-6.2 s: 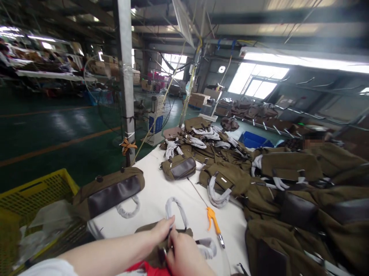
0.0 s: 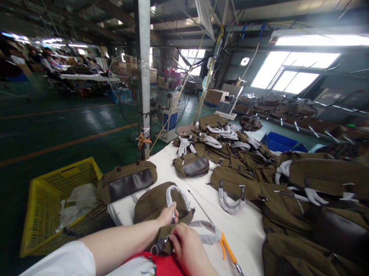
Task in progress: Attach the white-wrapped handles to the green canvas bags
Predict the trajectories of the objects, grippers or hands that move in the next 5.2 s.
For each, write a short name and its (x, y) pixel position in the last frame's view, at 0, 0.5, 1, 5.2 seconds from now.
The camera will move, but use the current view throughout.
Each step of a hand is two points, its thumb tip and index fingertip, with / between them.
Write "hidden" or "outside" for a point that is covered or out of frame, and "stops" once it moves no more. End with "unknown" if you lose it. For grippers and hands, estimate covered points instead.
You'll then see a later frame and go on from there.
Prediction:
green canvas bag with white-wrapped handles: (163, 215) (163, 218) (163, 217) (163, 193)
green canvas bag with white-wrapped handles: (234, 185) (234, 185) (234, 185) (242, 172)
right hand: (175, 236)/(171, 240) (188, 235)/(184, 237) (203, 235)/(195, 225) (236, 189)/(237, 194)

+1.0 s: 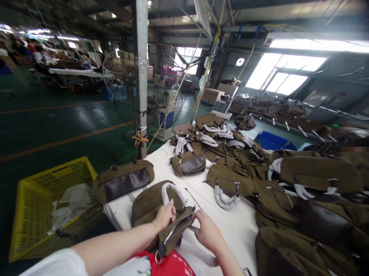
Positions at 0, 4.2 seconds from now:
green canvas bag with white-wrapped handles: (161, 215) (161, 191)
green canvas bag with white-wrapped handles: (229, 181) (238, 169)
right hand: (201, 230)/(193, 222) (232, 185)/(232, 191)

